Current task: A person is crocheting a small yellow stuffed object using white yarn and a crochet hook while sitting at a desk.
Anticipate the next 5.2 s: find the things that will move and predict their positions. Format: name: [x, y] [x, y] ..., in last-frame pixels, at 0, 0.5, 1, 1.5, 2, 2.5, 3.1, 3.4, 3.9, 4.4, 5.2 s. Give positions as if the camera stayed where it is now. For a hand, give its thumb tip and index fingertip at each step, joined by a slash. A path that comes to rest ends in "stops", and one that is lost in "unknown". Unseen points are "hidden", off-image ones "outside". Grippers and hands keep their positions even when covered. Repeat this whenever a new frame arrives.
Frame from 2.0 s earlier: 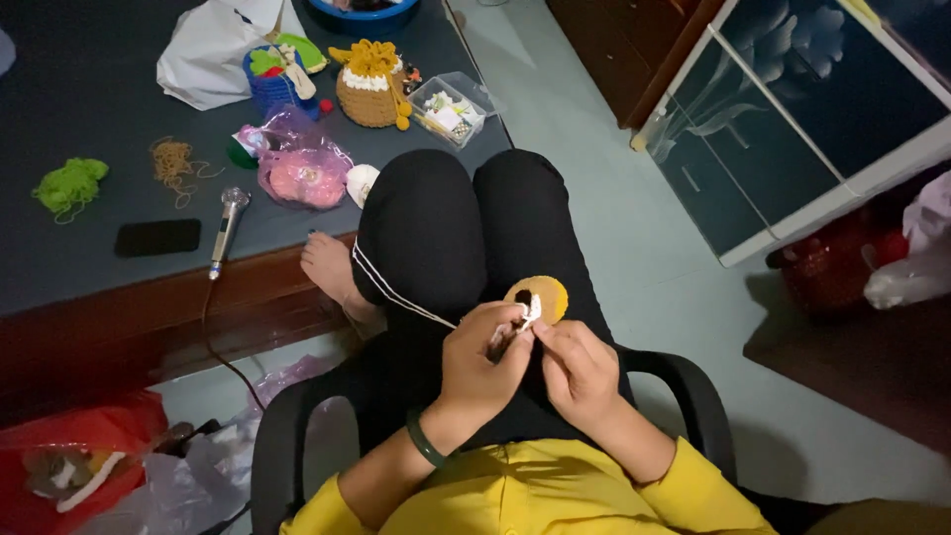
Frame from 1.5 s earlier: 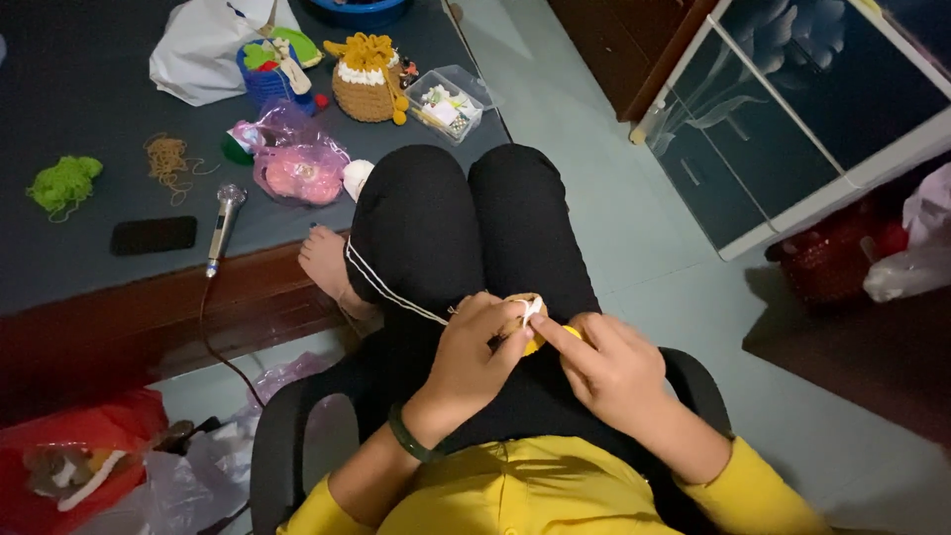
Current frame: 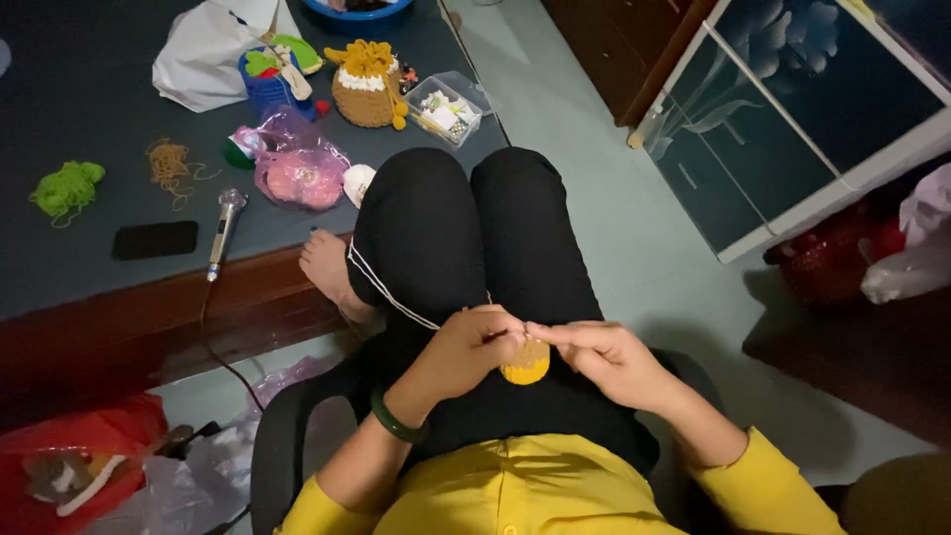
small yellow and tan crochet piece: [525, 360] [508, 302] [513, 303] [528, 351] [520, 357] [506, 371] [509, 380] [497, 381] [517, 365] stops
yellow-handled crochet hook: [544, 339] [535, 321] [529, 323] [568, 329] [562, 330] [557, 347] [575, 349] [568, 360] [542, 343] [536, 344] [545, 347]
left hand: [519, 346]/[523, 345] [513, 323]/[528, 310] [510, 316]/[517, 307] [517, 331]/[526, 327] [537, 346]/[531, 336] [526, 362]/[520, 356] [524, 363]/[521, 361] [512, 371]/[503, 374] [511, 361]/[503, 362] [506, 359]/[505, 351] [514, 347]/[510, 363]
right hand: [569, 348]/[534, 328] [548, 337]/[525, 312] [538, 330]/[521, 304] [568, 337]/[564, 316] [570, 338]/[566, 329] [571, 356]/[569, 357] [570, 355]/[555, 347] [571, 360]/[553, 360] [550, 344]/[522, 335] [547, 349]/[519, 333] [561, 353]/[531, 344]

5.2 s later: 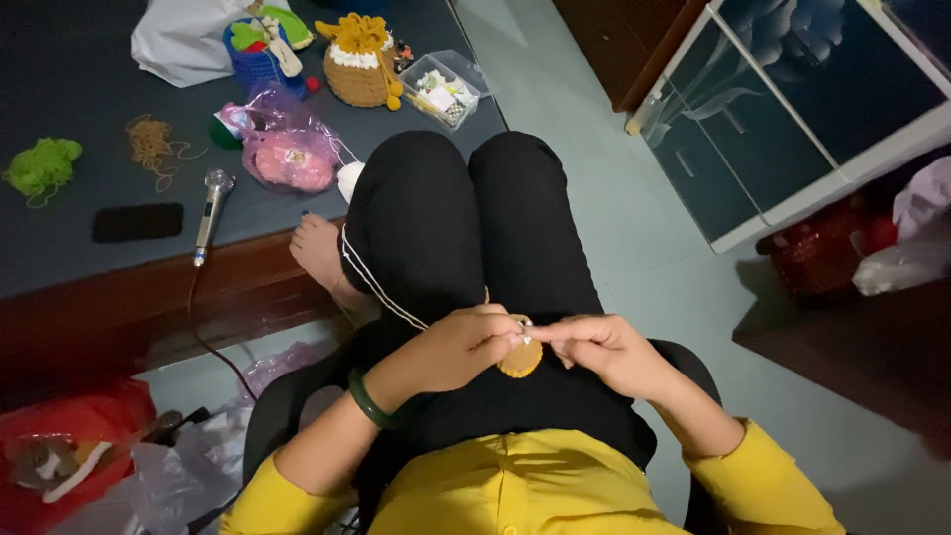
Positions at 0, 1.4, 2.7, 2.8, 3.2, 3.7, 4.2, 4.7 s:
small yellow and tan crochet piece: [519, 354] [502, 358] [494, 297] [491, 298] [485, 293] [491, 295] [508, 306] [504, 313]
yellow-handled crochet hook: [544, 337] hidden hidden hidden [518, 315] [523, 320] [524, 337] [522, 331]
left hand: [513, 338]/[509, 353] [499, 341]/[505, 350] [505, 317]/[509, 325] [502, 322]/[505, 321] [505, 321]/[504, 314] [507, 336]/[511, 313] [520, 341]/[514, 341] [509, 342]/[504, 332]
right hand: [560, 344]/[530, 334] [559, 347]/[526, 348] [543, 339]/[517, 314] [538, 341]/[513, 316] [538, 333]/[519, 305] [531, 332]/[521, 304] [530, 340]/[521, 326] [531, 337]/[520, 319]

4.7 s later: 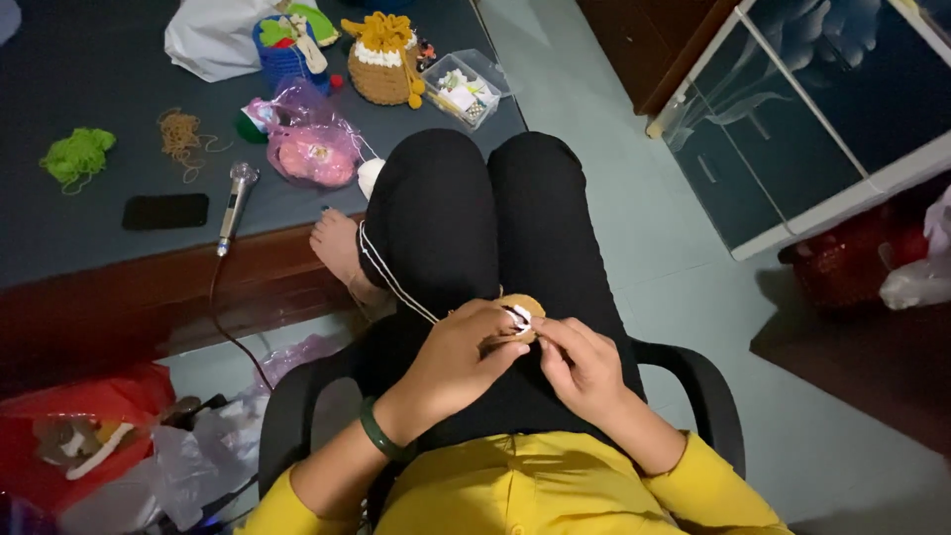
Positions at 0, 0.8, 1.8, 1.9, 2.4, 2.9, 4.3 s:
small yellow and tan crochet piece: [519, 315] [513, 335] [510, 364] [508, 364] [520, 367] [520, 357] [522, 364]
left hand: [523, 344]/[518, 333] [518, 344]/[513, 341] [515, 361]/[521, 344] [508, 361]/[521, 348] [522, 338]/[527, 335] [516, 337]/[522, 331] [514, 338]/[526, 323]
right hand: [545, 340]/[534, 321] [560, 349]/[530, 329] [555, 363]/[524, 347] [556, 363]/[522, 345] [555, 353]/[527, 338] [557, 354]/[529, 333] [551, 348]/[545, 336]

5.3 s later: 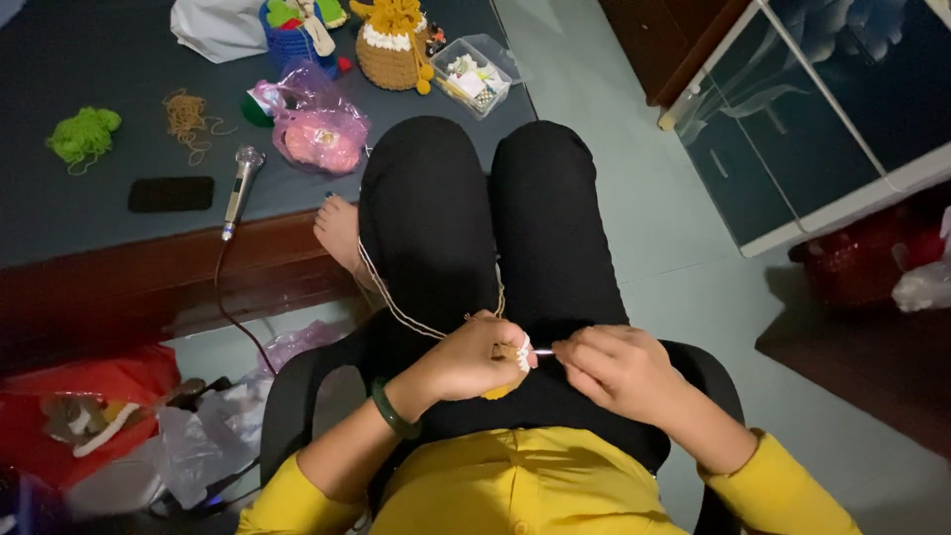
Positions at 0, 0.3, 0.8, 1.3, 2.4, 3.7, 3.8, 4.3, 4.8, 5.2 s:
small yellow and tan crochet piece: [508, 370] [506, 372] [517, 359] [514, 359] [508, 315] [526, 361] [526, 362] [521, 361] [517, 344] [515, 335]
yellow-handled crochet hook: [548, 352] [552, 360] [541, 335] hidden hidden [551, 347] [546, 349] [540, 337] [534, 327] [533, 323]
left hand: [523, 371]/[529, 355] [520, 383]/[528, 364] [521, 359]/[522, 337] [512, 360]/[506, 363] [531, 330]/[515, 328] [519, 358]/[515, 361] [515, 363]/[513, 359] [508, 338]/[519, 331] [505, 334]/[516, 310] [505, 329]/[511, 309]
right hand: [563, 358]/[563, 360] [566, 358]/[575, 371] [556, 339]/[525, 327] [554, 348]/[526, 341] [547, 352]/[532, 342] [565, 352]/[534, 338] [562, 350]/[529, 343] [562, 350]/[527, 331] [542, 336]/[522, 313] [542, 327]/[523, 308]

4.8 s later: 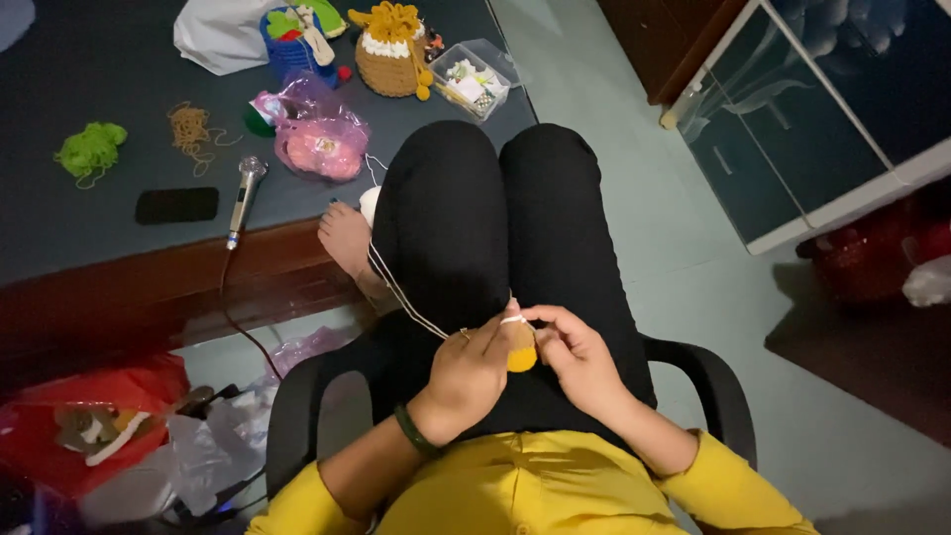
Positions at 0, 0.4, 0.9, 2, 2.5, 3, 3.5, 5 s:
small yellow and tan crochet piece: [519, 346] [517, 337] [518, 353] [496, 393] [518, 363] [502, 362] [502, 355] [515, 353]
yellow-handled crochet hook: [536, 328] [534, 325] [534, 337] [542, 367] [536, 345] hidden hidden [535, 347]
left hand: [507, 336]/[517, 312] [507, 331]/[512, 311] [529, 340]/[517, 319] [514, 389]/[516, 382] [519, 357]/[517, 348] [506, 372]/[494, 368] [499, 354]/[488, 364] [508, 357]/[499, 360]
right hand: [544, 338]/[524, 315] [543, 329]/[524, 310] [540, 342]/[521, 326] [562, 370]/[554, 369] [552, 348]/[520, 336] [553, 351]/[520, 355] [552, 359]/[525, 356] [549, 347]/[509, 333]

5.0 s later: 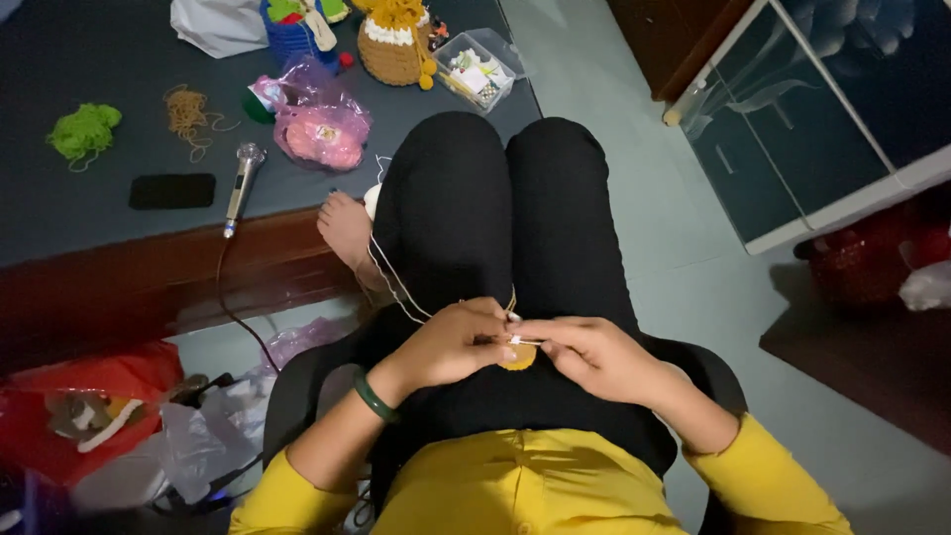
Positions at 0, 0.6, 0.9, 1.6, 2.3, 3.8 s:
small yellow and tan crochet piece: [517, 349] [509, 350] [512, 347] [501, 339] [499, 359] [494, 365]
yellow-handled crochet hook: [538, 343] [533, 341] [528, 335] [519, 324] [531, 335] [528, 339]
left hand: [510, 353]/[501, 356] [505, 340]/[517, 323] [504, 325]/[515, 324] [493, 316]/[504, 307] [508, 349]/[510, 338] [504, 354]/[511, 343]
right hand: [552, 344]/[512, 329] [551, 350]/[517, 336] [541, 343]/[516, 327] [527, 332]/[508, 312] [541, 342]/[529, 332] [551, 354]/[537, 344]

